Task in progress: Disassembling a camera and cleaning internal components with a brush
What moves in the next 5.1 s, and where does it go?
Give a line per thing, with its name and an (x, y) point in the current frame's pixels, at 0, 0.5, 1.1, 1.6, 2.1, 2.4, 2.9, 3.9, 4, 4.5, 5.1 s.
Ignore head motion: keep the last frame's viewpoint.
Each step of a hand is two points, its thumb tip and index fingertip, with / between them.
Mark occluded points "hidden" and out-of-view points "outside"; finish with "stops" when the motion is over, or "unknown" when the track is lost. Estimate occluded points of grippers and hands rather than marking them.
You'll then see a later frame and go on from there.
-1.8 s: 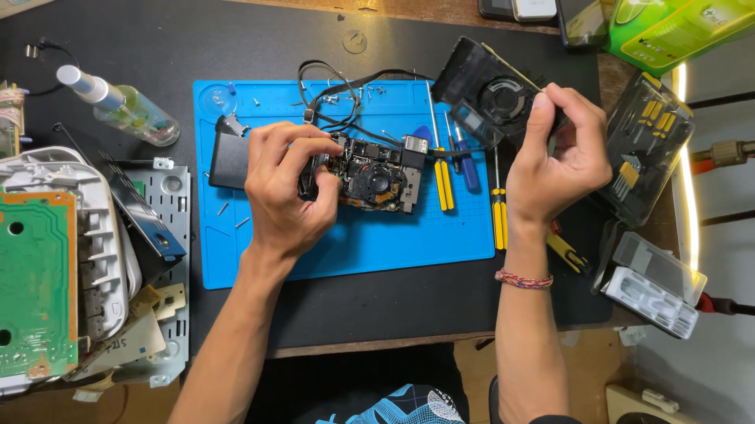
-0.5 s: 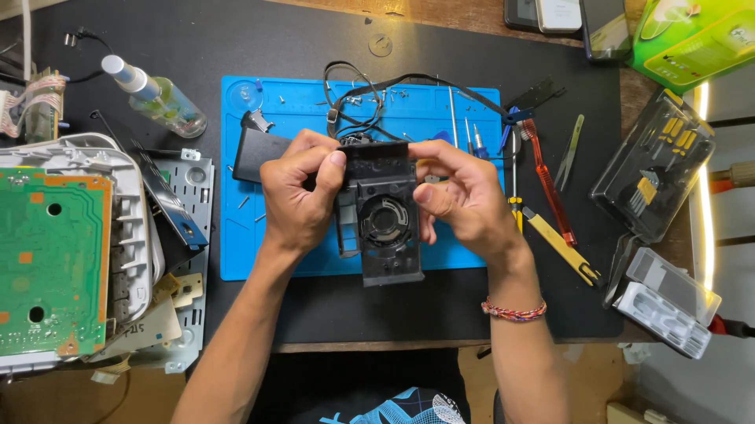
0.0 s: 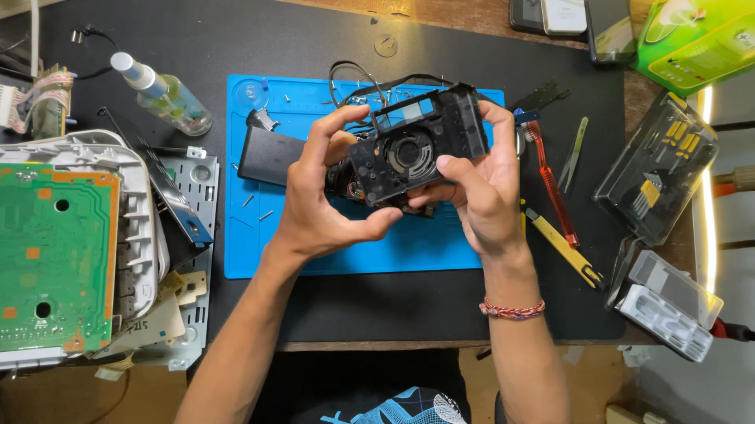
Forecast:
black camera front cover: (418, 146) (407, 164) (420, 161) (426, 158) (425, 157) (425, 160) (424, 160) (535, 113) (532, 111) (517, 105) (517, 105)
opened camera body with strap: (344, 180) (339, 182) (342, 181) (348, 186) (348, 187) (349, 187) (348, 186) (398, 177) (397, 177) (393, 177) (378, 173)
left hand: (401, 210)/(362, 105) (389, 199)/(370, 116) (394, 194)/(365, 118) (377, 180)/(373, 159) (379, 179)/(372, 149) (379, 182)/(369, 160) (382, 182)/(369, 161) (388, 178)/(388, 129) (386, 177)/(387, 131) (369, 175)/(378, 137) (368, 175)/(380, 143)
right hand: (442, 157)/(466, 110) (430, 170)/(439, 121) (456, 158)/(468, 126) (467, 154)/(483, 123) (467, 154)/(481, 123) (460, 158)/(476, 126) (458, 160)/(471, 124) (514, 138)/(583, 105) (516, 137)/(579, 100) (453, 167)/(459, 145) (403, 202)/(407, 161)

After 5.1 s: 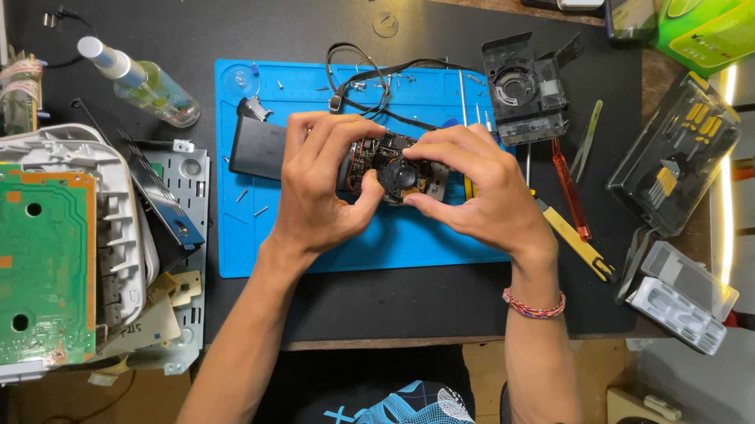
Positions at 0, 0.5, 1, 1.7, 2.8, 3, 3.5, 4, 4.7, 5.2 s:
opened camera body with strap: (377, 167) (382, 165) (381, 165) (385, 169) (397, 171) (399, 171) (403, 172) (401, 172) (395, 174) (388, 166)
red toothbrush: (570, 188) (570, 188) (570, 188) (570, 188) hidden hidden hidden (577, 152) (478, 178) (451, 179)
left hand: (366, 170)/(379, 135) (370, 185)/(380, 190) (363, 184)/(385, 185) (364, 182)/(384, 159) (370, 185)/(390, 159) (374, 187)/(390, 163) (379, 186)/(392, 164) (377, 187)/(393, 164) (374, 189)/(383, 140) (369, 188)/(379, 135)
right hand: (404, 197)/(408, 153) (403, 201)/(404, 161) (405, 201)/(409, 167) (408, 202)/(411, 168) (494, 176)/(489, 175) (505, 181)/(513, 185) (533, 182)/(542, 161) (552, 162)/(568, 151) (456, 180)/(442, 165) (458, 184)/(443, 174)

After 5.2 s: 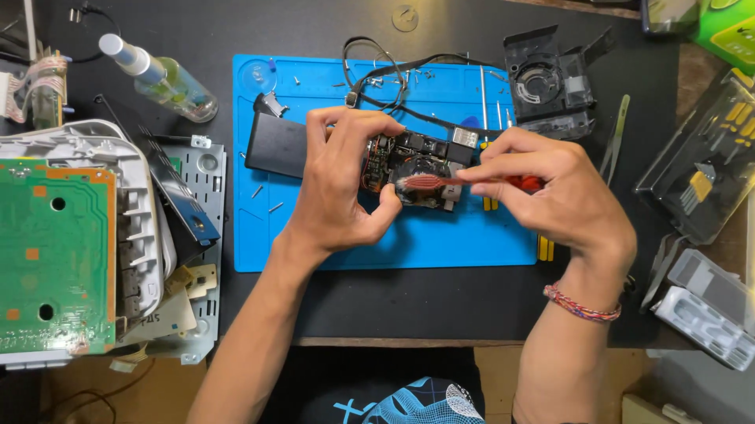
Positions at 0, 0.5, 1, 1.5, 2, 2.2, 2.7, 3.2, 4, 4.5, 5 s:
red toothbrush: (470, 181) (487, 167) (477, 173) (496, 173) (492, 172) (476, 170) (481, 181) (476, 167) (454, 160) stops
left hand: (385, 188)/(396, 134) (385, 193)/(400, 138) (382, 197)/(400, 141) (381, 201)/(402, 144) (382, 200)/(403, 144) (384, 200)/(406, 146) (383, 198)/(405, 145) (384, 196)/(405, 140) (385, 199)/(390, 109) stops
right hand: (476, 185)/(461, 174) (493, 168)/(484, 153) (483, 176)/(468, 161) (497, 177)/(485, 162) (493, 176)/(483, 163) (477, 174)/(469, 162) (481, 188)/(472, 180) (481, 176)/(467, 164) (458, 166)/(449, 152) (464, 168)/(457, 153) (456, 162)/(448, 147)

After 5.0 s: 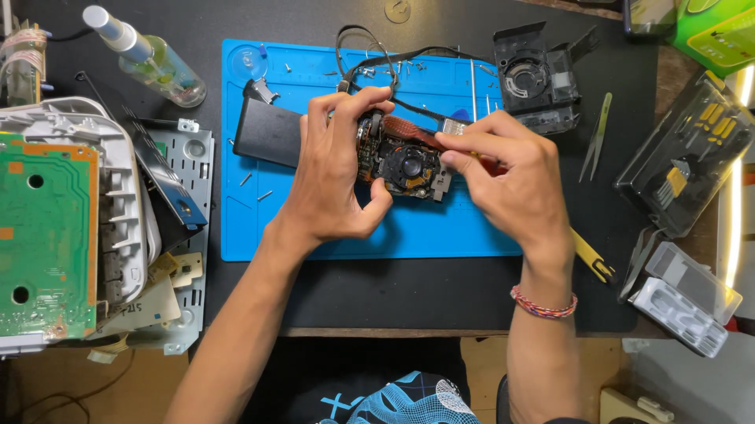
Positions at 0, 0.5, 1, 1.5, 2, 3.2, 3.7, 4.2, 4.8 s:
red toothbrush: (445, 146) (449, 146) (457, 149) (523, 133) (491, 159) (488, 160) (474, 154) (474, 146) (471, 147)
right hand: (448, 151)/(439, 135) (451, 151)/(446, 138) (458, 156)/(454, 139) (526, 142)/(521, 123) (494, 166)/(485, 155) (493, 169)/(486, 157) (477, 162)/(468, 151) (479, 153)/(470, 141) (474, 154)/(468, 141)

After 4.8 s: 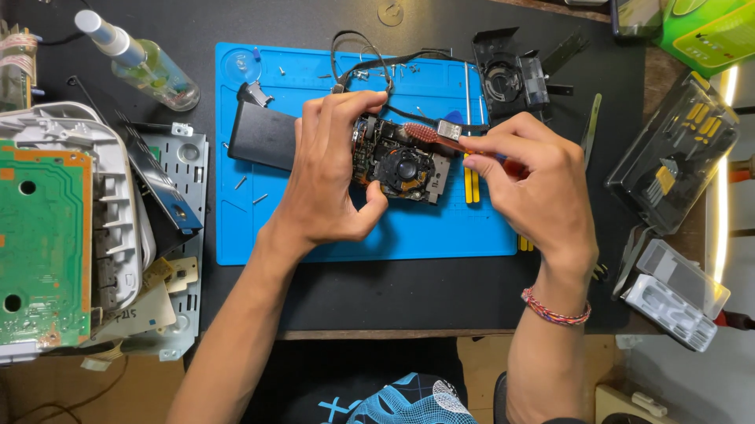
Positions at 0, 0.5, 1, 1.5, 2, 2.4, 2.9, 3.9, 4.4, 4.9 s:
opened camera body with strap: (388, 159) (387, 160) (389, 160) (388, 160) (387, 162) (387, 162) (385, 158) (367, 162) stops
red toothbrush: (465, 148) (464, 167) (462, 163) (453, 179) (459, 171) (450, 173) (427, 191) (409, 164) (406, 147) (424, 191)
left hand: (374, 188)/(380, 101) (373, 187)/(380, 103) (374, 186)/(380, 102) (374, 189)/(382, 102) (373, 188)/(379, 104) (372, 190)/(381, 106) (378, 197)/(378, 96) (380, 203)/(349, 78) (377, 196)/(343, 77) (386, 188)/(349, 79)
right hand: (468, 155)/(462, 142) (470, 172)/(458, 162) (472, 167)/(455, 159) (463, 182)/(447, 179) (466, 177)/(458, 166) (453, 179)/(443, 169) (428, 195)/(418, 190) (413, 169)/(404, 157) (414, 148)/(409, 130) (432, 199)/(417, 180)

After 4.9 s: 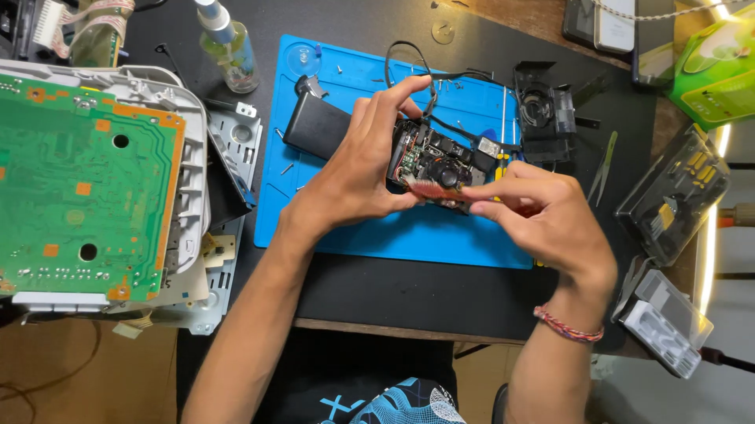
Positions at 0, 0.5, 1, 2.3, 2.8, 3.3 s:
opened camera body with strap: (425, 164) (433, 162) (439, 165) (441, 168) (436, 161) (433, 162)
red toothbrush: (470, 198) (504, 209) (539, 165) (534, 152) (530, 181) (530, 181)
left hand: (435, 191)/(426, 85) (424, 198)/(436, 92) (424, 198)/(445, 97) (427, 203)/(444, 104) (430, 204)/(439, 108) (438, 206)/(436, 109)
right hand: (474, 207)/(464, 186) (507, 215)/(497, 203) (539, 169)/(537, 153) (535, 170)/(536, 156) (525, 171)/(525, 163) (555, 173)/(563, 159)

